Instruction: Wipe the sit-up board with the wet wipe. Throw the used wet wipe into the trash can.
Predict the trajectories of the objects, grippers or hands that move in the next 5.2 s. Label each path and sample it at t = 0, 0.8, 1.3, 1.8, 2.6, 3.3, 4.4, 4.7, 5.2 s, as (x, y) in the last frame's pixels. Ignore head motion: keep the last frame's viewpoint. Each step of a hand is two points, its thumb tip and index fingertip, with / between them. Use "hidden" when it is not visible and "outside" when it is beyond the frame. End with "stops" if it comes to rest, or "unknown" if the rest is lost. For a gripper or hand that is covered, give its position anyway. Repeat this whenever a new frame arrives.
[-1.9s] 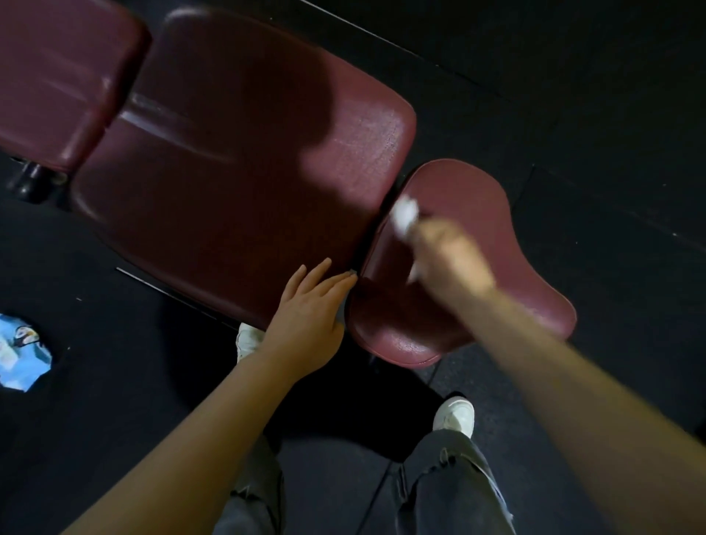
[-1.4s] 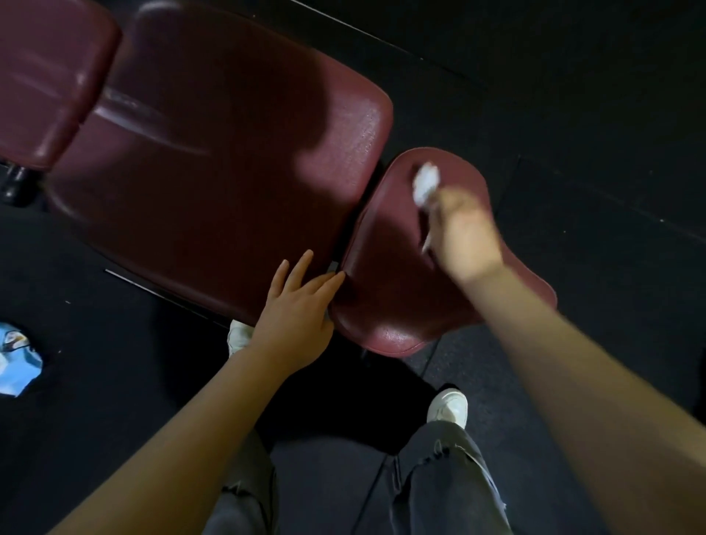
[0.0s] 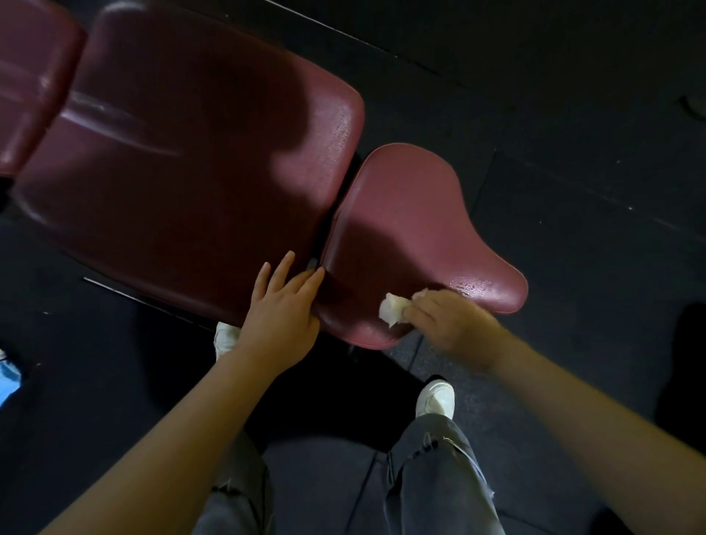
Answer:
white wet wipe: (394, 309) (505, 263) (548, 303) (528, 534) hidden hidden hidden hidden hidden
left hand: (311, 304)/(319, 256) (336, 327)/(341, 276) (353, 359)/(353, 292) outside unknown
right hand: (423, 317)/(410, 316) (526, 275)/(524, 270) (571, 311)/(561, 308) outside unknown

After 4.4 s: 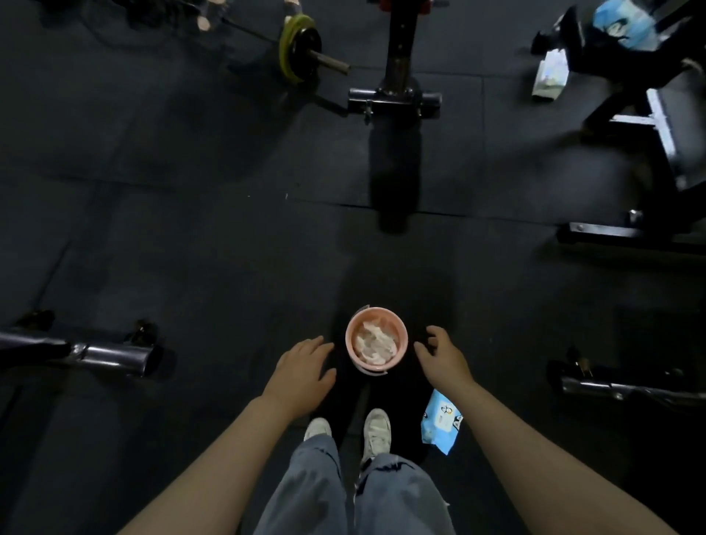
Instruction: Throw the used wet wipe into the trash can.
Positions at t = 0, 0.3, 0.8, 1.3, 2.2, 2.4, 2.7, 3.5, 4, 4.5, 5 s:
pink plastic trash bucket: (376, 340) (376, 340) (376, 340) (376, 340) (376, 331) (391, 345) (425, 379) (497, 511) outside hidden hidden
blue wet wipe pack: (442, 420) (442, 420) (442, 420) (442, 420) (441, 417) (449, 428) (481, 454) outside outside hidden hidden
left hand: (334, 366)/(330, 337) (341, 360)/(344, 334) (377, 375)/(386, 357) (390, 383)/(403, 366) (382, 366)/(403, 354) (391, 375)/(413, 362) (416, 391)/(443, 390) (506, 525)/outside outside unknown
right hand: (416, 341)/(427, 327) (433, 361)/(448, 351) (440, 410)/(454, 408) (433, 425)/(445, 420) (438, 420)/(453, 416) (447, 432)/(464, 427) (478, 461)/(502, 455) outside outside unknown

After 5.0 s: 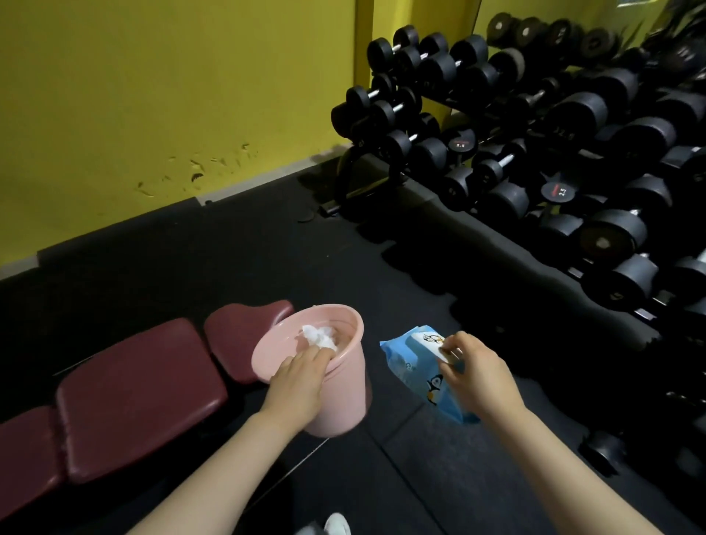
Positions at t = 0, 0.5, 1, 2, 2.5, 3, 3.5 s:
pink plastic trash bucket: (320, 367) (337, 227) (318, 168) (248, 105) (214, 95) (206, 111) (211, 153)
blue wet wipe pack: (426, 371) (415, 230) (374, 161) (293, 104) (262, 96) (250, 108) (248, 147)
left hand: (311, 378)/(334, 359) (332, 241)/(343, 231) (313, 183)/(319, 174) (251, 114)/(250, 114) (222, 110)/(222, 102) (215, 119)/(215, 116) (220, 161)/(222, 155)
right hand: (444, 360)/(446, 349) (425, 221)/(425, 216) (377, 155)/(378, 150) (294, 101)/(294, 97) (262, 93)/(261, 91) (251, 108)/(250, 105) (244, 148)/(249, 146)

